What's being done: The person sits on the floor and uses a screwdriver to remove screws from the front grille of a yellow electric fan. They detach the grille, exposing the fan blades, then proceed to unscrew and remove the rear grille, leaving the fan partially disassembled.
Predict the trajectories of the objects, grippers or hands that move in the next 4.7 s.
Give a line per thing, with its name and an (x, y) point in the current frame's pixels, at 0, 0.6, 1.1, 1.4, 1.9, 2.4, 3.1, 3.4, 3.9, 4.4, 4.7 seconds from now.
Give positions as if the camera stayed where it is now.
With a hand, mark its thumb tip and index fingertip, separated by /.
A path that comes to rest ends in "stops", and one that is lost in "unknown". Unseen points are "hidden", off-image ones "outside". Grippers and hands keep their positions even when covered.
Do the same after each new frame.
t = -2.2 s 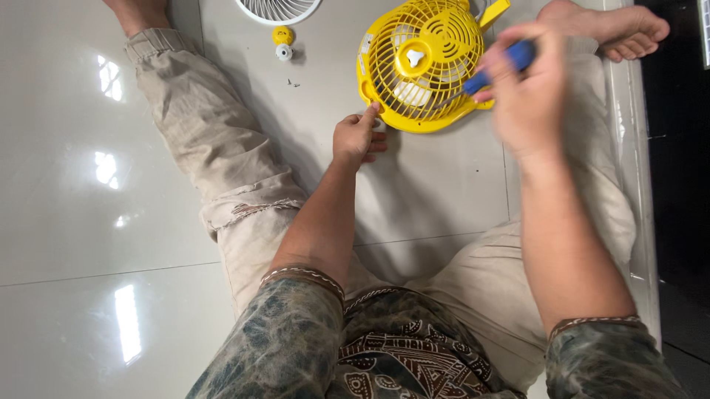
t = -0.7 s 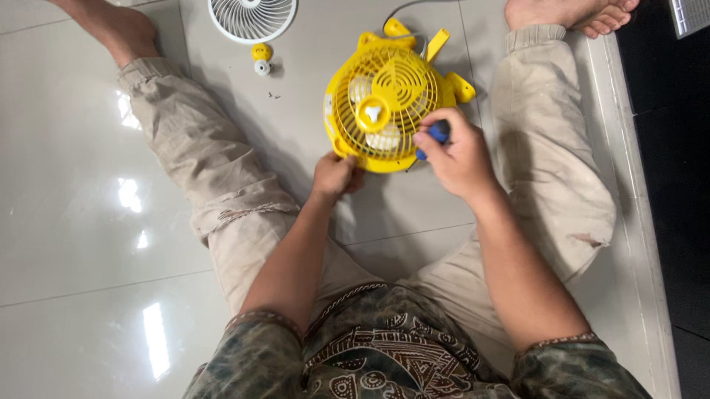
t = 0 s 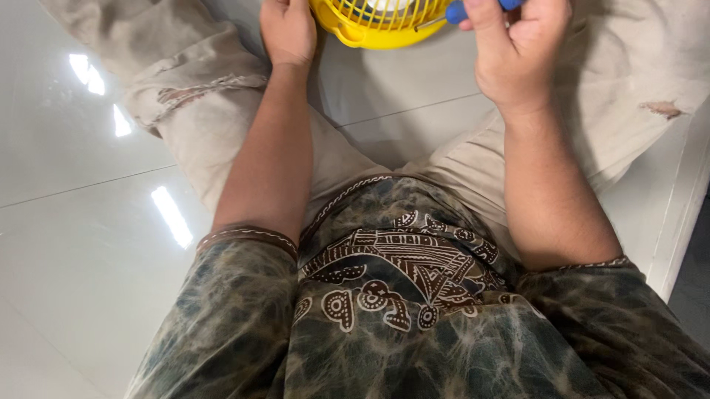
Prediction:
yellow electric fan: (379, 16) (373, 4) outside outside stops
blue-handled screwdriver: (464, 11) outside outside (411, 4) (406, 8) (415, 0) (419, 3) (418, 1) outside outside outside
left hand: outside outside outside outside/(299, 1) outside/(298, 3) stops
right hand: outside (409, 6)/outside (413, 7)/outside (392, 4)/outside (403, 11)/outside (414, 0)/outside (408, 2)/outside outside (424, 1)/outside (419, 2)/outside outside

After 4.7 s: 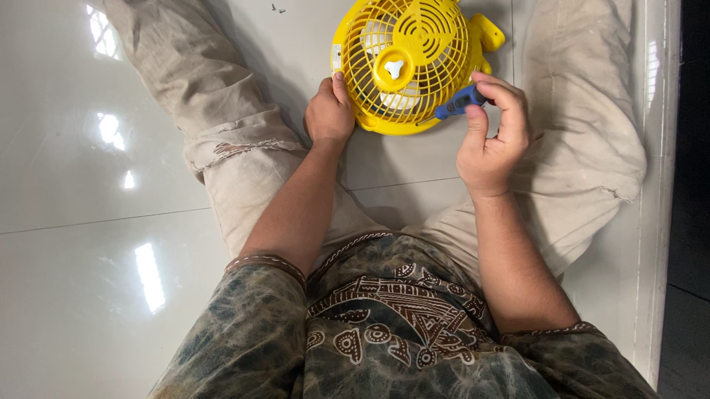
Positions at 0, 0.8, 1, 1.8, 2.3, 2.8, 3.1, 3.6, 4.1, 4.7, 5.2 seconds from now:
blue-handled screwdriver: (453, 106) (450, 110) (449, 108) (451, 103) (456, 98) (457, 99) (463, 100) (454, 101) (456, 104) (463, 99) (464, 92)
left hand: (337, 74)/(341, 91) (338, 72)/(341, 91) (338, 71)/(342, 90) (340, 70)/(343, 89) (341, 70)/(343, 89) (340, 70)/(343, 90) (341, 71)/(343, 88) (340, 71)/(342, 88) (341, 71)/(342, 90) (306, 120)/(303, 102) (246, 126)/(243, 125)
right hand: (467, 103)/(480, 90) (449, 105)/(472, 94) (465, 107)/(469, 96) (444, 103)/(469, 85) (449, 91)/(472, 74) (462, 96)/(481, 80) (442, 103)/(485, 84) (438, 107)/(474, 83) (445, 100)/(476, 82) (460, 101)/(484, 77) (467, 91)/(482, 65)

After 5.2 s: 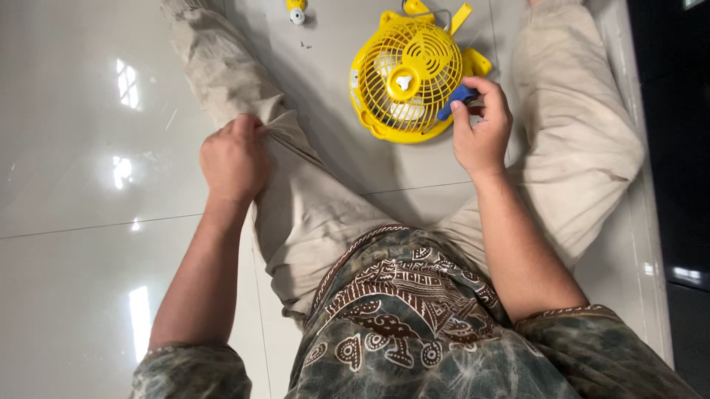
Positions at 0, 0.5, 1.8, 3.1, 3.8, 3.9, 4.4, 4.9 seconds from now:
blue-handled screwdriver: (453, 103) (446, 114) (429, 95) (436, 107) (441, 108) stops
left hand: (260, 131)/(257, 130) (241, 154)/(211, 142) (511, 152)/(510, 147) (239, 160)/(238, 158) (372, 107)/(339, 100) (370, 106)/(336, 97) (370, 107)/(348, 101) (372, 105)/(350, 100)
right hand: (456, 102)/(467, 80) (449, 114)/(461, 93) (425, 101)/(432, 81) (437, 105)/(442, 89) (433, 109)/(456, 94) (442, 111)/(458, 94) (438, 113)/(445, 93) (434, 113)/(454, 92)

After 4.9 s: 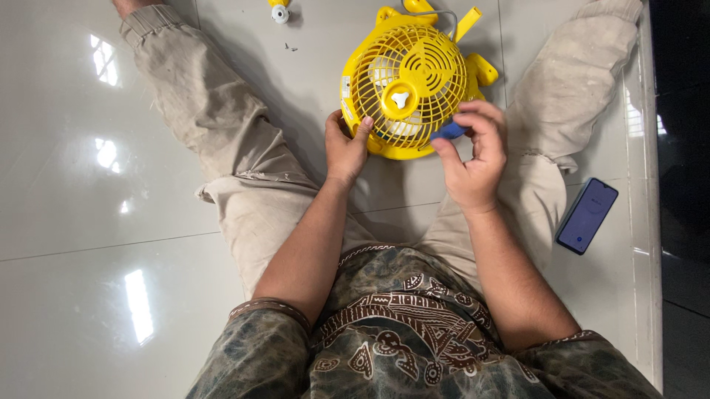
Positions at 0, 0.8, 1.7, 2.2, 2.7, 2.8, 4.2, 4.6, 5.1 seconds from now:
yellow electric fan: (406, 90) (403, 96) (403, 90) (403, 90) (403, 86) (404, 85) (411, 81) (419, 85) (419, 93)
blue-handled screwdriver: (445, 133) (445, 164) (394, 179) (368, 187) stops
left hand: (369, 118)/(345, 111) (337, 110)/(339, 96) (320, 131)/(319, 125) (338, 129)/(335, 127) (344, 124)/(349, 124) (343, 122)/(349, 122) (353, 119)/(367, 106) (349, 108)/(373, 102) (349, 111)/(378, 105)
right hand: (437, 137)/(459, 116) (458, 102)/(464, 93) (352, 178)/(351, 167) (384, 155)/(386, 130) (394, 126)/(421, 78) (397, 123)/(425, 76) (368, 143)/(380, 146) (376, 153)/(382, 146) (364, 151)/(373, 139)

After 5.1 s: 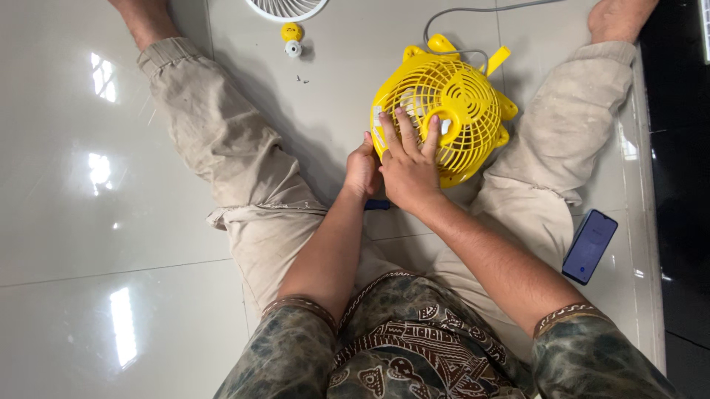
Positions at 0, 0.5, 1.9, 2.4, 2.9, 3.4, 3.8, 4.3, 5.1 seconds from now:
yellow electric fan: (437, 116) (439, 112) (430, 119) (401, 110) (400, 70) (406, 87) (410, 93) (410, 98) (412, 101)
left hand: (367, 131)/(394, 126) (368, 129)/(393, 127) (374, 133)/(358, 118) (358, 133)/(350, 132) (384, 136)/(346, 117) (346, 133)/(334, 125) (361, 179)/(351, 158) (368, 177)/(359, 159) (368, 175)/(358, 156)
right hand: (383, 168)/(391, 157) (388, 164)/(394, 152) (503, 118)/(517, 100) (462, 144)/(471, 144) (483, 120)/(486, 108) (458, 155)/(461, 139) (439, 160)/(441, 160) (379, 172)/(374, 163) (372, 177)/(371, 161)

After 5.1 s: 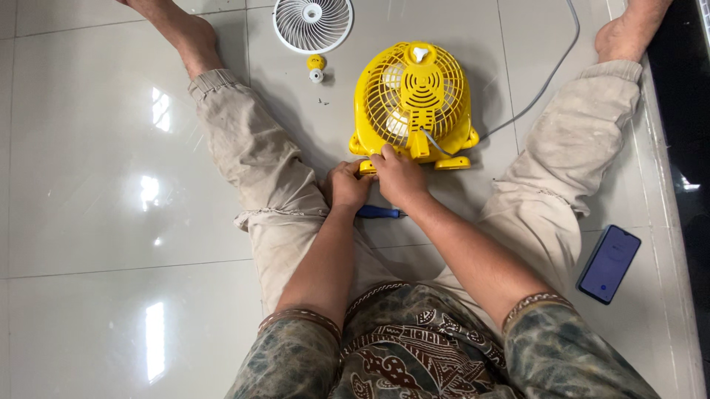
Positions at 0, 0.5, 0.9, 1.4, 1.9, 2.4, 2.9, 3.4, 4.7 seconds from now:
yellow electric fan: (413, 105) (408, 96) (406, 91) (407, 90) (437, 99) (436, 97) (437, 94) (434, 97) (437, 76)
grey power cord: (526, 109) (526, 109) (523, 138) (505, 119) (505, 150) stops
left hand: (375, 177)/(365, 159) (359, 159)/(345, 147) (429, 181)/(424, 166) (439, 174)/(437, 148) (399, 172)/(413, 157) (414, 179)/(393, 146) (413, 175)/(393, 149) (414, 181)/(399, 155) (418, 113)/(399, 116)
right hand: (377, 176)/(375, 161) (481, 153)/(478, 140) (466, 167)/(467, 164) (502, 130)/(508, 128) (455, 151)/(456, 150) (410, 174)/(423, 167) (410, 171)/(424, 169) (415, 177)/(429, 169) (476, 117)/(496, 93)

